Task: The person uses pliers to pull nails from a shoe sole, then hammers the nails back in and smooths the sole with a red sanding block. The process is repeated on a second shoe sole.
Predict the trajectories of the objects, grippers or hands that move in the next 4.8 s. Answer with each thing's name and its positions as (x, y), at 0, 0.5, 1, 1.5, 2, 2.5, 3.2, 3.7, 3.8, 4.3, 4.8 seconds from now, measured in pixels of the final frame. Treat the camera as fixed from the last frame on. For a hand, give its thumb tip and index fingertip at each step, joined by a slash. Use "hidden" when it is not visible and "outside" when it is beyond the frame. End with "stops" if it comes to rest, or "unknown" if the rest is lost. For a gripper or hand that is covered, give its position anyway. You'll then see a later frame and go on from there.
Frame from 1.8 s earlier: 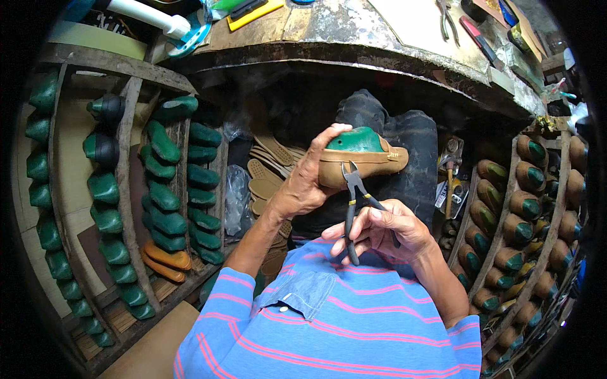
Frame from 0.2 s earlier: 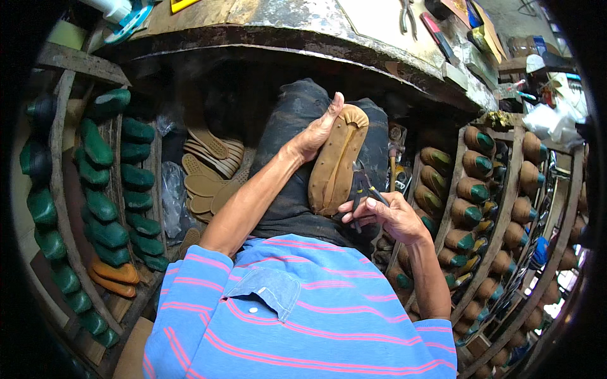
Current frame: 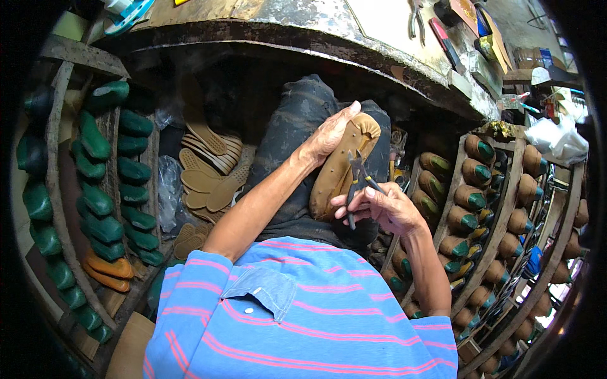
black and yellow cutting pliers: (360, 181) (365, 165) (367, 175) (371, 175) (363, 182) (364, 186) (356, 206) (360, 203) (354, 208) (357, 209) (347, 221)
left hand: (352, 102)/(369, 120) (356, 105)/(372, 121) (356, 103)/(370, 120) (354, 104)/(367, 119) (357, 107)/(367, 119) (358, 109)/(369, 121) (370, 121)/(370, 121) (372, 115)/(360, 118) (372, 115)/(359, 119) (366, 110)/(354, 118) (368, 111)/(354, 118)
right hand: (371, 190)/(354, 208) (380, 169)/(364, 193) (371, 181)/(365, 201) (364, 187)/(371, 202) (376, 190)/(361, 213) (375, 194)/(361, 217) (361, 210)/(356, 227) (357, 213)/(354, 228) (360, 215)/(351, 233) (354, 220)/(357, 230) (353, 221)/(348, 240)

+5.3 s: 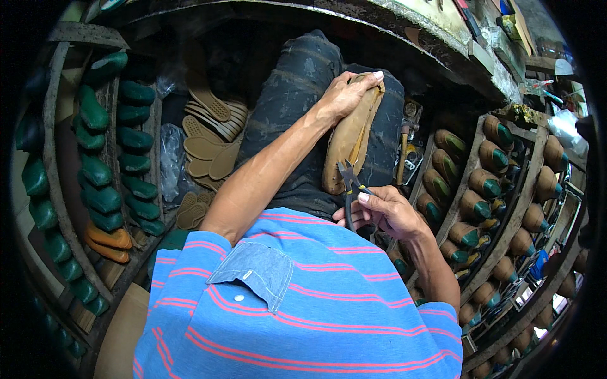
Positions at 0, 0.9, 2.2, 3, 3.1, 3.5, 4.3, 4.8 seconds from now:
tan leather shoe on a green last: (352, 135) (352, 136) (332, 133) stops
black and yellow cutting pliers: (354, 189) (359, 195) (365, 149) (368, 141) (371, 149) (364, 160) (357, 177) (357, 177)
left hand: (380, 74)/(365, 84) (376, 69)/(376, 91) (345, 76)/(364, 72) (345, 94)/(365, 72) (348, 83)/(366, 73) (352, 87)/(368, 76) (357, 87)/(367, 76) (362, 100)/(367, 77)
right hand: (360, 195)/(349, 208) (364, 204)/(349, 213) (374, 159)/(357, 171) (366, 151)/(376, 155) (364, 159)/(377, 166) (365, 164)/(357, 181) (356, 182)/(348, 195) (350, 183)/(354, 198)

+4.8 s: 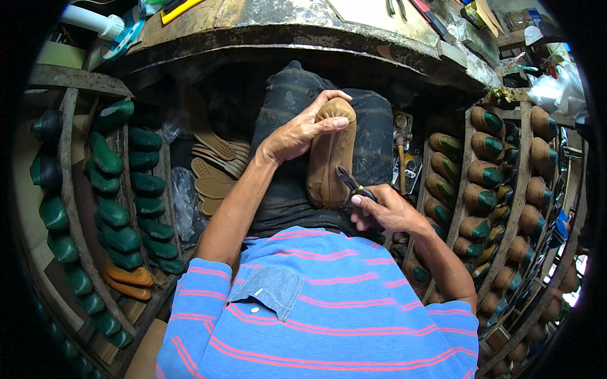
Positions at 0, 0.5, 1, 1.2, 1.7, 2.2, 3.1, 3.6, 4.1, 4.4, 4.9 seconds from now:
tan leather shoe on a green last: (331, 154) (330, 154) (329, 153) (329, 153) (316, 140) (310, 140) (350, 166) (351, 164) (352, 164) (343, 155) (355, 161)
black and yellow cutting pliers: (358, 191) (355, 192) (358, 189) (356, 196) (366, 198) (367, 197) (373, 175) (369, 180) (369, 182) (379, 188) (363, 186)
left hand: (347, 121)/(350, 100) (344, 122)/(347, 99) (343, 119)/(346, 99) (345, 118)/(346, 96) (307, 139)/(293, 100) (319, 172)/(337, 135) (363, 185)/(360, 138) (367, 175)/(360, 139) (353, 133)/(355, 147) (334, 98)/(362, 119) (373, 180)/(368, 123)
right hand: (352, 198)/(358, 212) (356, 198)/(360, 218) (359, 199)/(369, 199) (360, 205)/(368, 201) (362, 208)/(368, 221) (364, 203)/(369, 218) (371, 183)/(360, 191) (372, 187)/(356, 197) (383, 172)/(383, 206) (378, 196)/(369, 215) (365, 198)/(350, 206)

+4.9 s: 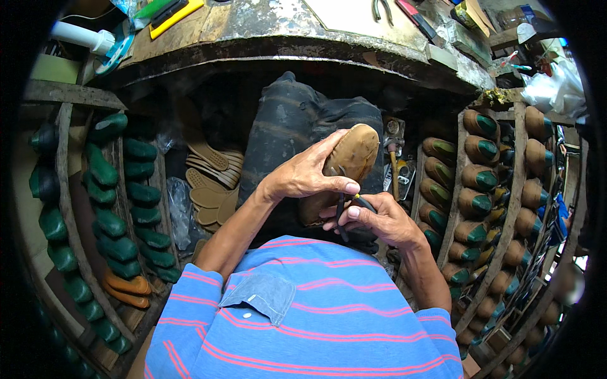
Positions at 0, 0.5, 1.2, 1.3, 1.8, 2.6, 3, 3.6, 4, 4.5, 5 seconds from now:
tan leather shoe on a green last: (340, 172) (330, 172) (328, 172) (328, 172) (328, 171) (323, 171) (324, 170) (324, 167) (318, 171) (321, 175) (308, 177)
black and yellow cutting pliers: (348, 197) (354, 206) (335, 198) (337, 197) (346, 197) (334, 189) (342, 184) (354, 185) (347, 192) stops
left hand: (357, 192)/(354, 132) (340, 197)/(336, 130) (341, 187)/(338, 134) (343, 186)/(340, 134) (342, 188)/(339, 135) (344, 172)/(339, 136) (347, 170)/(344, 140) (346, 183)/(341, 138) (342, 186)/(342, 140) (344, 180)/(345, 149) (326, 196)/(328, 152)
right hand: (350, 210)/(336, 217) (367, 199)/(372, 235) (339, 211)/(326, 220) (341, 208)/(326, 217) (362, 192)/(365, 225) (343, 199)/(328, 219) (355, 195)/(352, 217) (352, 192)/(364, 197) (355, 201)/(344, 228) (364, 199)/(364, 232) (343, 211)/(348, 225)

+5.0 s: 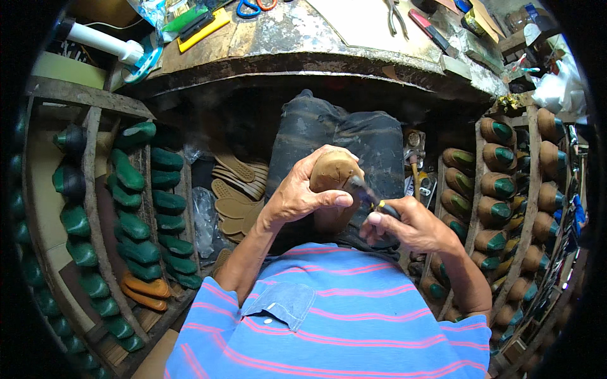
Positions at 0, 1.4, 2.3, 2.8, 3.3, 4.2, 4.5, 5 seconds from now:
tan leather shoe on a green last: (335, 184) (346, 170) (336, 151) (343, 153) (345, 148) (321, 102) (316, 109) (345, 147)
black and yellow cutting pliers: (373, 202) (410, 125) (363, 28) stops
cobbler's hammer with wooden handle: (415, 177) (415, 177) (416, 184) (416, 186) (415, 176) (483, 166) (422, 166) (443, 173)
left hand: (352, 201)/(354, 161) (364, 188)/(351, 154) (347, 173)/(332, 129) (340, 184)/(333, 128) (328, 176)/(342, 117) (319, 135)/(303, 89) (312, 142)/(298, 93) (326, 171)/(344, 119)
right hand: (367, 217)/(372, 232) (406, 137)/(413, 155) (412, 126)/(413, 121) (413, 215)/(417, 211) (411, 179)/(419, 169) (484, 145)/(473, 140) (414, 137)/(405, 137) (465, 144)/(443, 145)

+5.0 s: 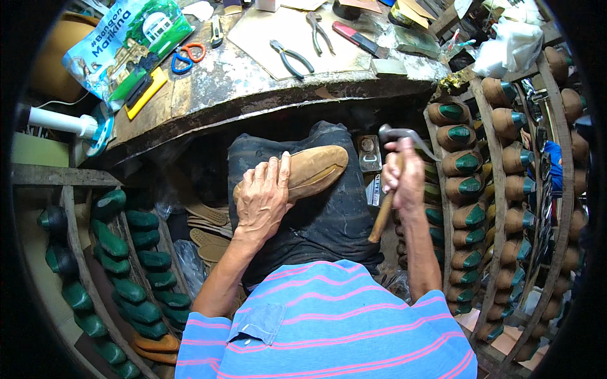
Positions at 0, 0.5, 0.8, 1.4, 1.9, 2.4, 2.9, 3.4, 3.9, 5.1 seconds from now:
tan leather shoe on a green last: (296, 177) (301, 175) (299, 172) (299, 163) (295, 159) (299, 160) (298, 158) (296, 160) (285, 168) (278, 175)
cobbler's hammer with wooden handle: (393, 178) (400, 161) (391, 182) (410, 171) (376, 168) (389, 151) (361, 160) (324, 167) (321, 161) (224, 203)
left hand: (286, 202)/(288, 153) (290, 202)/(293, 148) (288, 199)/(291, 148) (296, 190)/(289, 145) (295, 188)/(287, 145) (298, 186)/(289, 148) (300, 185)/(289, 150) (300, 185)/(288, 152) (282, 190)/(272, 149) (281, 197)/(259, 159)
right hand: (410, 142)/(389, 148) (388, 143)/(375, 143) (383, 145)/(370, 159) (405, 155)/(383, 156) (357, 154)/(357, 149) (381, 132)/(365, 144) (342, 157)/(347, 152) (325, 157)/(323, 151) (328, 158)/(333, 149) (276, 176)/(274, 169)

